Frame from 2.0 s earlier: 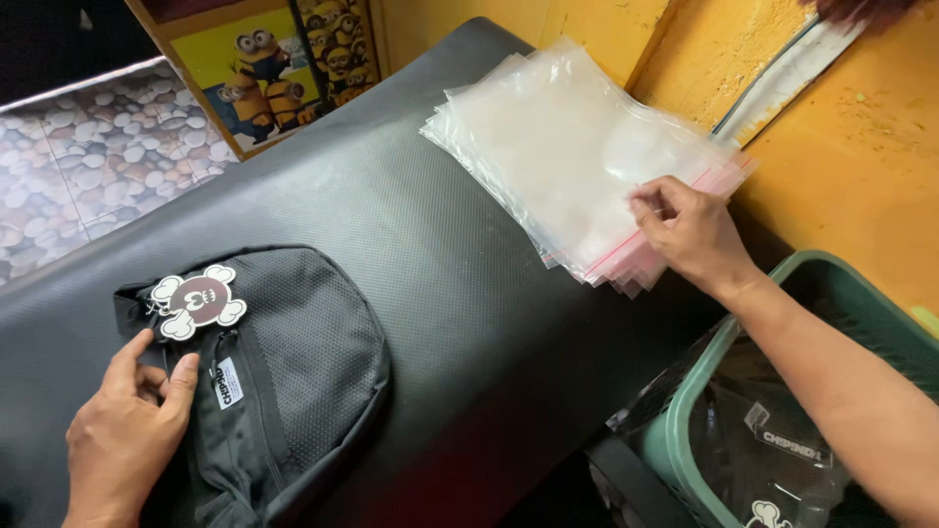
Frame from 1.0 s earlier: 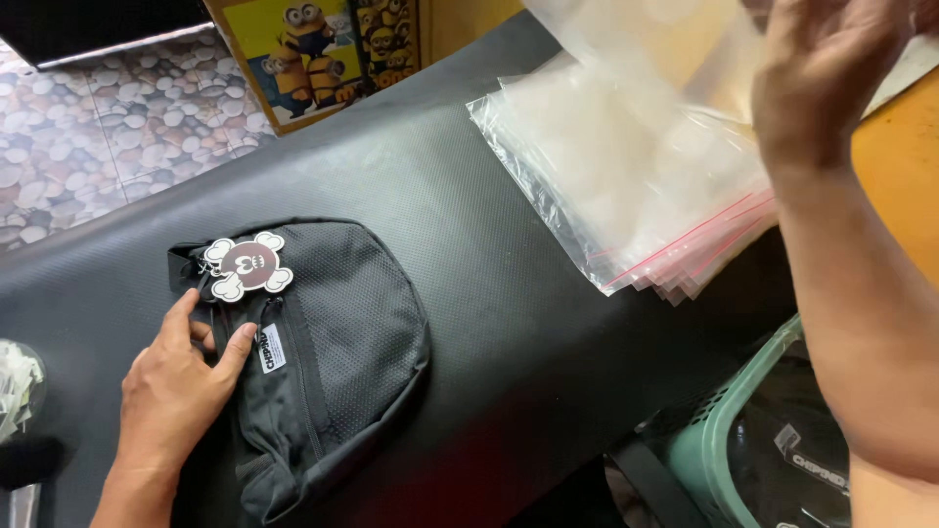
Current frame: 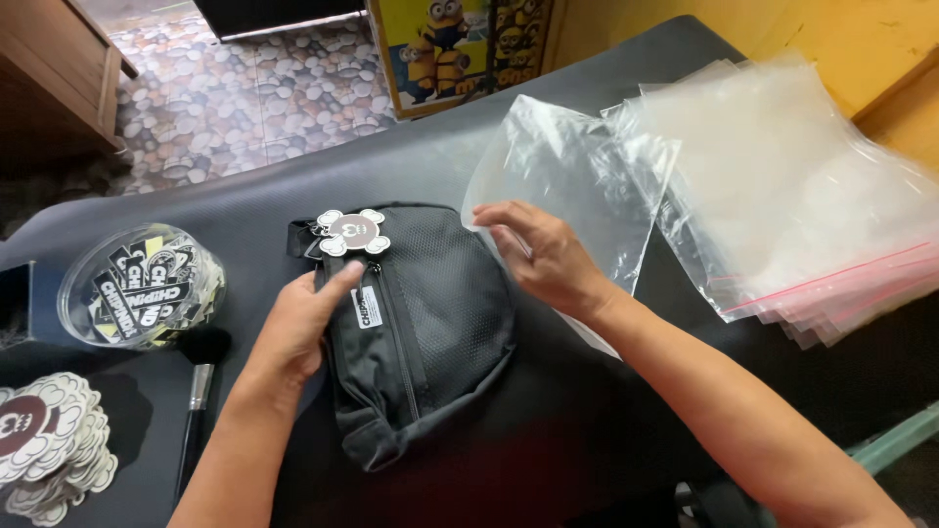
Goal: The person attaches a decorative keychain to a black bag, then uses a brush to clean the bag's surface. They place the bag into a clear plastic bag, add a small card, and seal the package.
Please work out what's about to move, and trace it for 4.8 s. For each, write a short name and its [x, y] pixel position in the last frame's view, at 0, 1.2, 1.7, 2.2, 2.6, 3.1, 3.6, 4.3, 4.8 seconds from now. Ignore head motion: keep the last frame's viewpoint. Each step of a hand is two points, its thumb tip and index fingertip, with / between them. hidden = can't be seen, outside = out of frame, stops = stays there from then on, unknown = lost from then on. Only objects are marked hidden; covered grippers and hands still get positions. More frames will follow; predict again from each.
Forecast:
black pouch bag with skull tag: [411, 330] [359, 272] [512, 329] [589, 355] [584, 359] [591, 370] [584, 392] [577, 398] [594, 397]
clear zip plastic bag: [575, 198] [504, 235] [504, 235] [504, 235] [424, 236] stops
left hand: [355, 259]/[352, 270] [280, 255]/[280, 248] [424, 312]/[410, 301] [469, 386]/[447, 354] [462, 356]/[448, 360] [461, 354]/[452, 356] [437, 306]/[428, 317] [475, 338]/[484, 334] [466, 334]/[471, 338]
right hand: [494, 226]/[474, 217] [500, 261]/[456, 270] [569, 302]/[583, 265] [646, 312]/[670, 282] [577, 279]/[600, 219] [563, 264]/[567, 236] [568, 303]/[571, 275] [551, 296]/[593, 269] [655, 366]/[685, 381]

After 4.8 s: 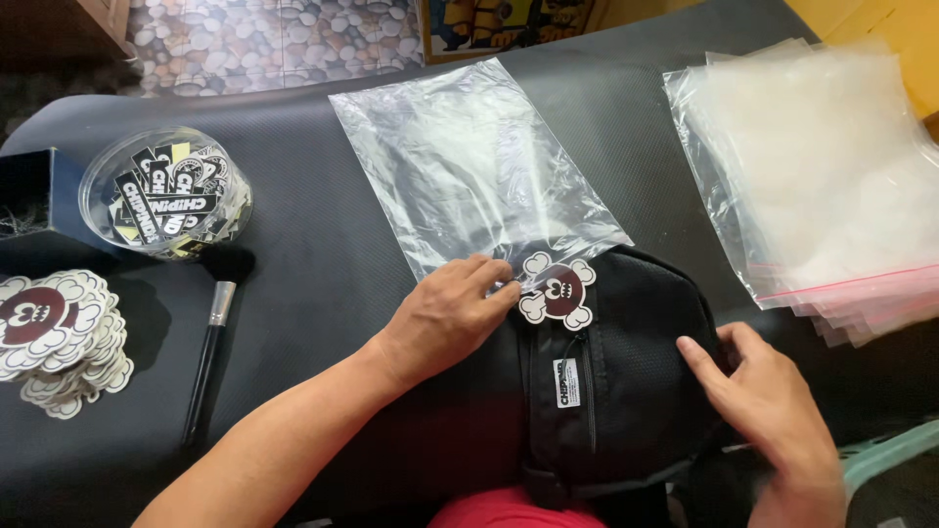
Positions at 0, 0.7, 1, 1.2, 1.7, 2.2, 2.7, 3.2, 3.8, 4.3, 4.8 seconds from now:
black pouch bag with skull tag: [613, 370] [539, 341] [526, 317] [521, 312] [496, 254] [477, 207] [459, 177] [462, 174] [464, 182] [482, 191] [477, 203]
clear zip plastic bag: [472, 176] [472, 176] [475, 177] [474, 175] [478, 173] [473, 169] [464, 166] [470, 171] [473, 192] [487, 202] [484, 214]
left hand: [503, 287]/[508, 292] [500, 281]/[499, 288] [498, 283]/[500, 287] [500, 284]/[500, 287] [497, 287]/[496, 294] [499, 284]/[495, 289] [498, 286]/[488, 291] [457, 307]/[455, 282] [454, 323]/[428, 281] [399, 147]/[377, 150] [408, 135]/[382, 126]
right hand: [683, 345]/[709, 365] [627, 359]/[643, 283] [628, 328]/[652, 284] [565, 426]/[581, 337] [567, 331]/[553, 302] [560, 280]/[564, 265] [545, 266]/[562, 232] [535, 258]/[535, 242] [556, 253]/[550, 229] [531, 133]/[539, 132] [527, 140]/[538, 124]

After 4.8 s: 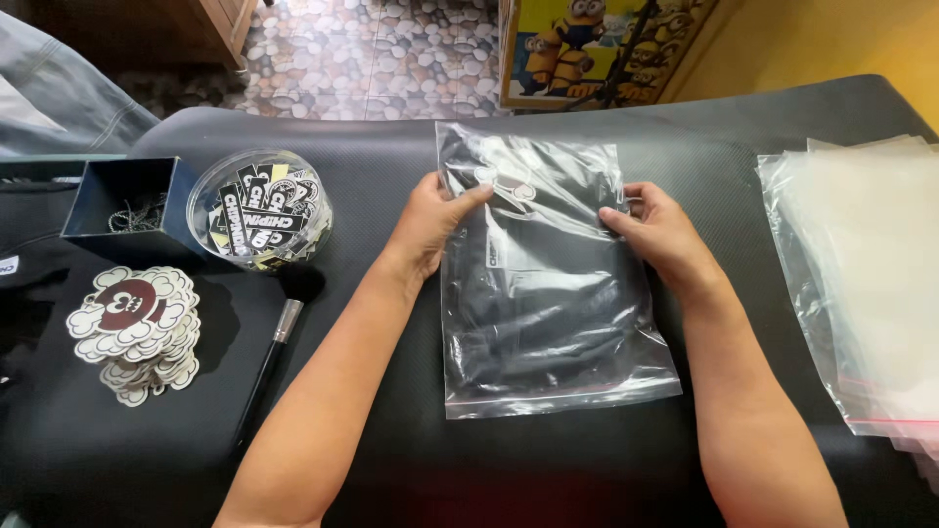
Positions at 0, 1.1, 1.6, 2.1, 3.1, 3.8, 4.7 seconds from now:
clear zip plastic bag: [549, 273] [539, 262] [540, 264] [539, 268] [539, 272] [513, 275] [513, 275]
left hand: [487, 187]/[462, 172] [523, 419]/[496, 364] [475, 376]/[493, 368] [455, 382]/[476, 378] [448, 400]/[437, 427] [454, 266]/[434, 279] [447, 280]/[436, 297]
right hand: [604, 207]/[617, 192] [556, 402]/[549, 350] [523, 367]/[517, 357] [548, 376]/[534, 353] [668, 364]/[672, 402] [568, 302]/[580, 307] [296, 228]/[310, 213]

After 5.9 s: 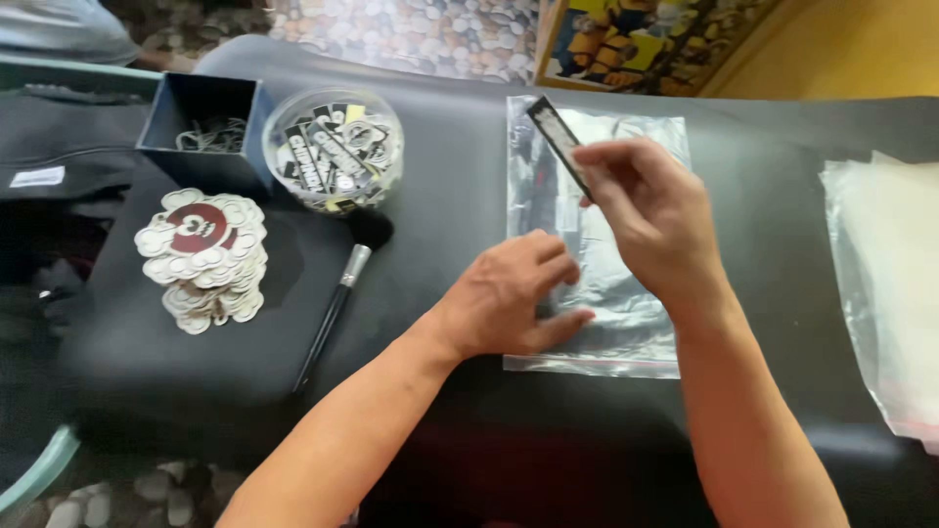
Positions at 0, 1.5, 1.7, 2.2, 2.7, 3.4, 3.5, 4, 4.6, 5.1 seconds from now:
black pouch bag with skull tag: [594, 242] [594, 242] [594, 242] [594, 242] [608, 230] [602, 231] [603, 231] [605, 232] [611, 231] [613, 232]
clear zip plastic bag: [594, 246] [636, 239] [628, 243] [627, 238] [617, 242] stops
small black logo sticker card: [560, 144] [637, 277] [637, 277] [637, 277] [626, 274] [621, 276] stops
left hand: [589, 312]/[565, 282] [616, 366]/[590, 357] [575, 367]/[564, 334] [524, 364]/[528, 359] [510, 354]/[496, 372] [491, 350]/[491, 362] [491, 349]/[491, 363] [491, 351]/[494, 365] [500, 353]/[495, 369] [507, 355]/[501, 369]
right hand: [587, 167]/[577, 160] [607, 397]/[620, 352] [684, 385]/[708, 348] [732, 383]/[718, 366] [720, 362]/[714, 383] [724, 367]/[707, 377] [724, 367]/[707, 377] [722, 371]/[705, 380] [722, 370]/[704, 379] [712, 372]/[702, 386]

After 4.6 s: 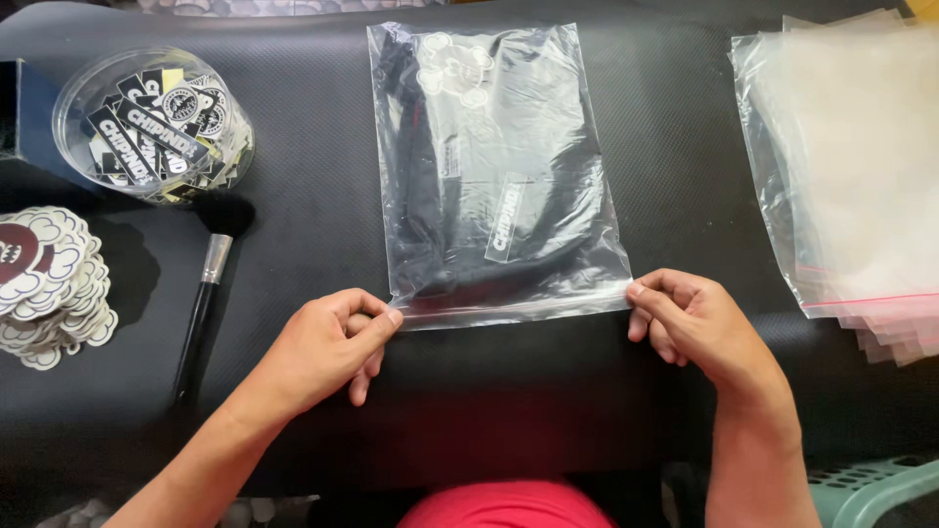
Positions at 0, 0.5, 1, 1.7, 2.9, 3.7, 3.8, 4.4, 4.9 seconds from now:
left hand: [394, 318]/[397, 335] [402, 320]/[405, 333] [396, 317]/[402, 330] [408, 318]/[392, 346] [400, 322]/[404, 335] [399, 320]/[403, 335] [400, 318]/[405, 333] [397, 331]/[400, 312] [394, 328]/[404, 323]
right hand: [631, 289]/[619, 300] [621, 294]/[616, 309] [626, 292]/[622, 307] [621, 293]/[633, 319] [423, 322]/[428, 322] [415, 321]/[427, 327] [412, 322]/[427, 329] [415, 323]/[427, 326] [448, 318]/[455, 318]

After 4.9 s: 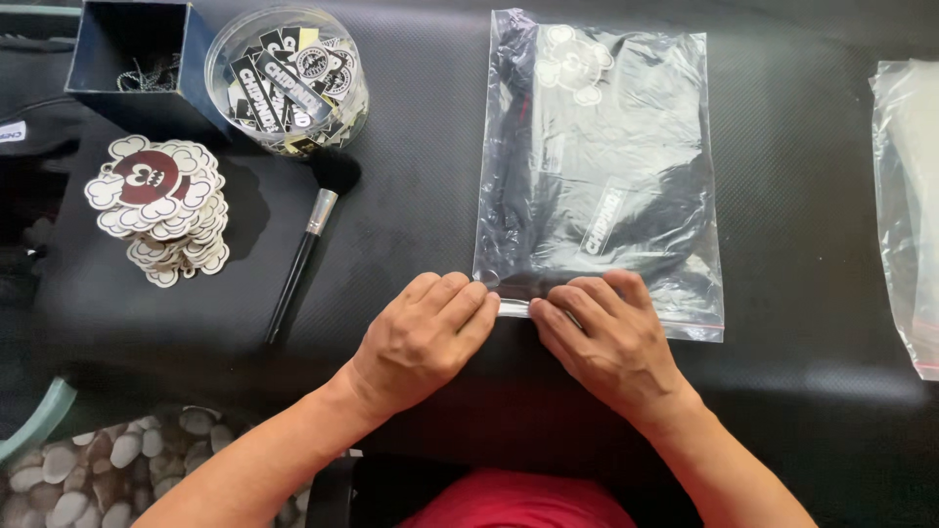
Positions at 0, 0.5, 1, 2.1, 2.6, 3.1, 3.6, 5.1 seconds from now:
left hand: [489, 307]/[495, 304] [487, 306]/[495, 303] [495, 303]/[503, 300] [496, 306]/[503, 303] [497, 304]/[499, 306] [497, 304]/[499, 309] [503, 308]/[507, 301] [516, 304]/[517, 300]

